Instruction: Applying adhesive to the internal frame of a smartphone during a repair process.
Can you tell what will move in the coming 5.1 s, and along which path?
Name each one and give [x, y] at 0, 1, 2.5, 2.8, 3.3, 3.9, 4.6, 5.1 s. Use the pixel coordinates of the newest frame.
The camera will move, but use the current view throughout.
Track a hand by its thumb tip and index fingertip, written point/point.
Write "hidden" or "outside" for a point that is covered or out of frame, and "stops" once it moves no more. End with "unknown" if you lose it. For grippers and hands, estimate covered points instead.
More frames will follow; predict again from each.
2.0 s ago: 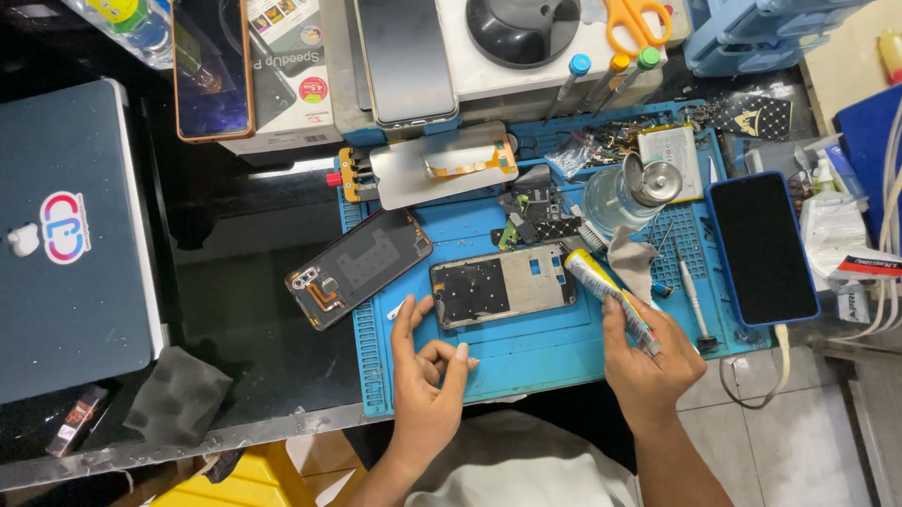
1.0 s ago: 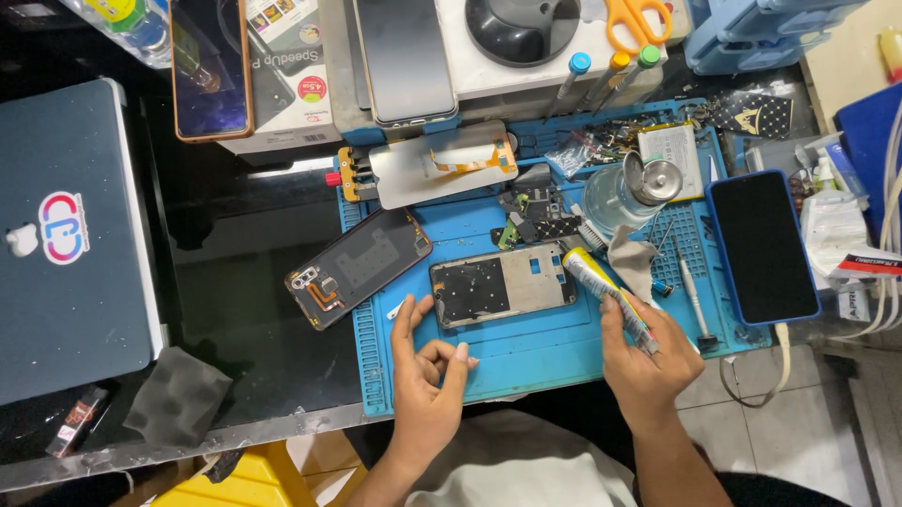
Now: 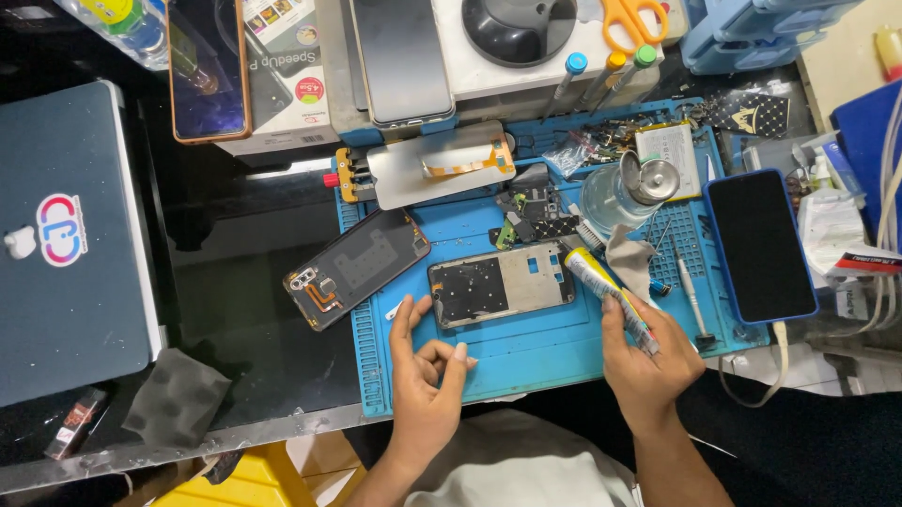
yellow and silver glue tube: [609, 294] [657, 279] [599, 281] [598, 281] [598, 282] [594, 285] [580, 296] [582, 299]
left hand: [461, 349]/[410, 296] [462, 351]/[411, 298] [450, 350]/[419, 302] [460, 362]/[422, 300] [450, 359]/[424, 297] [451, 353]/[418, 307] [446, 308]/[391, 283] [452, 301]/[374, 278]
right hand: [610, 299]/[631, 294] [668, 291]/[668, 273] [610, 288]/[609, 276] [611, 289]/[609, 273] [610, 289]/[607, 273] [606, 292]/[607, 275] [591, 301]/[589, 287] [585, 297]/[591, 288]

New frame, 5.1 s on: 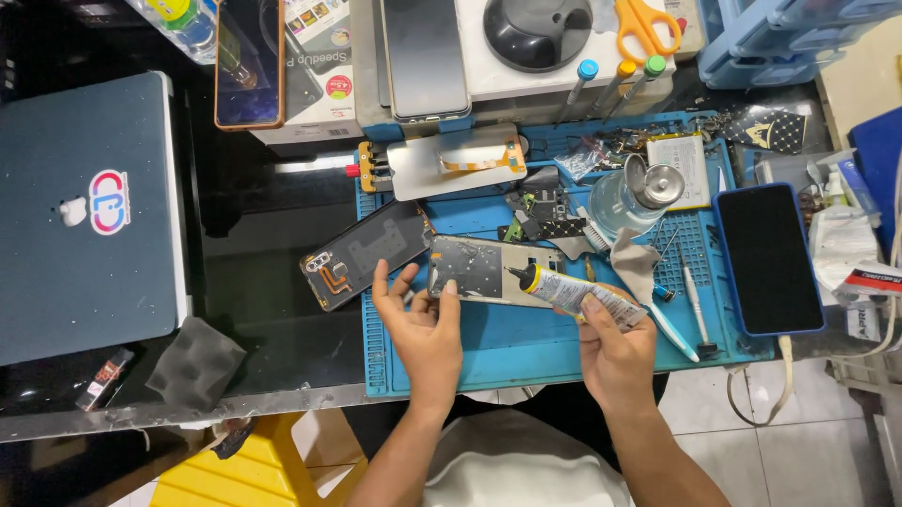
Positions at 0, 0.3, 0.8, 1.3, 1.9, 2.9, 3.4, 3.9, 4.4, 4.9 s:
yellow and silver glue tube: [579, 296] [575, 308] [564, 310] [572, 310] [590, 287] [570, 285] [568, 290] stops
smartphone internal frame: [496, 272] [498, 286] [490, 296] [472, 282] [440, 270] stops
left hand: [453, 289]/[382, 263] [448, 302]/[401, 271] [444, 299]/[422, 255] [441, 281]/[427, 262] [419, 273]/[399, 261] [435, 284]/[385, 258] stops
right hand: [582, 295]/[588, 286] [588, 314]/[588, 301] [577, 316]/[576, 301] [582, 314]/[589, 304] [589, 282]/[603, 281] [567, 276]/[580, 281] [565, 284]/[577, 289] [568, 286]/[582, 292] stops

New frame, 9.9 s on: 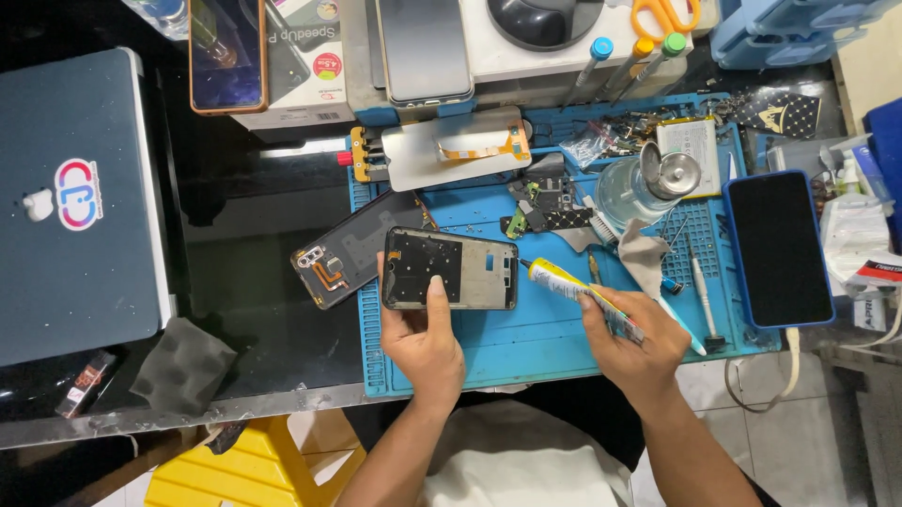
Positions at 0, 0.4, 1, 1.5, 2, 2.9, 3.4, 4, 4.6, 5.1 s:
yellow and silver glue tube: [584, 294] [585, 298] [585, 306] [586, 312] [586, 323] [587, 336] stops
right hand: [578, 288]/[597, 299] [581, 293]/[597, 302] [580, 298]/[596, 307] [576, 306]/[595, 315] [579, 317]/[598, 324] [582, 341]/[597, 330] stops

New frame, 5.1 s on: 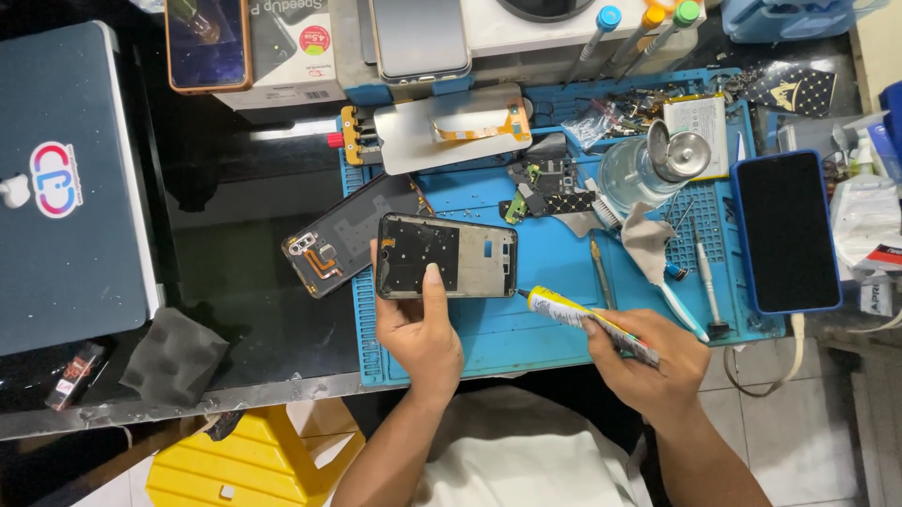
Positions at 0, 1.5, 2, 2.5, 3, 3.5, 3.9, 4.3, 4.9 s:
yellow and silver glue tube: [591, 321] [591, 309] [590, 309] [590, 305] [590, 304] [593, 297] [591, 297] [592, 300] [591, 289]
right hand: [585, 324]/[599, 316] [582, 301]/[602, 308] [584, 301]/[603, 308] [582, 298]/[603, 305] [583, 300]/[602, 307] [583, 290]/[601, 297] [581, 289]/[602, 296] [582, 292]/[603, 299] [581, 281]/[601, 290]

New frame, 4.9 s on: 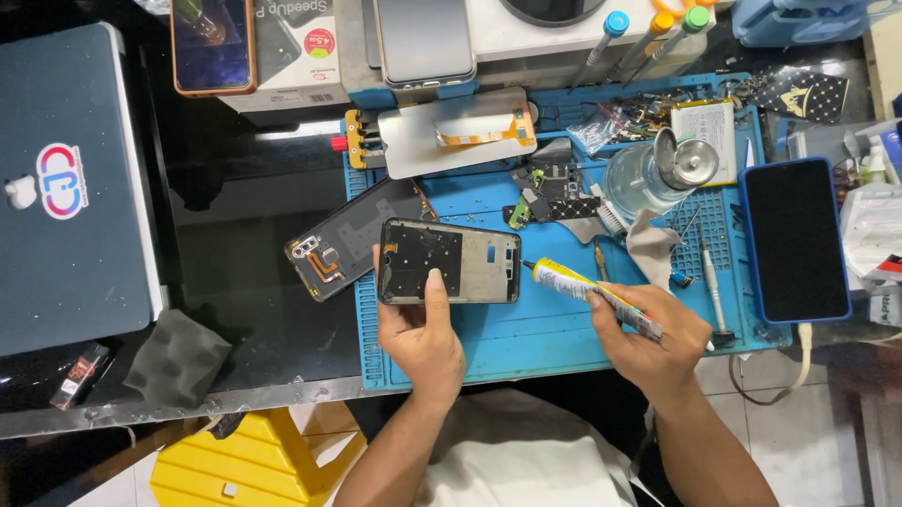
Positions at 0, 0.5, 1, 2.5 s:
yellow and silver glue tube: [595, 294] [595, 288] [630, 288] [685, 302]
smartphone internal frame: [450, 262] [449, 261] [454, 257] [515, 299]
left hand: [439, 277]/[380, 249] [438, 277]/[378, 249] [438, 269]/[388, 238] [528, 273]/[525, 231]
right hand: [585, 286]/[605, 296] [587, 280]/[607, 291] [622, 282]/[639, 287] [691, 300]/[698, 301]

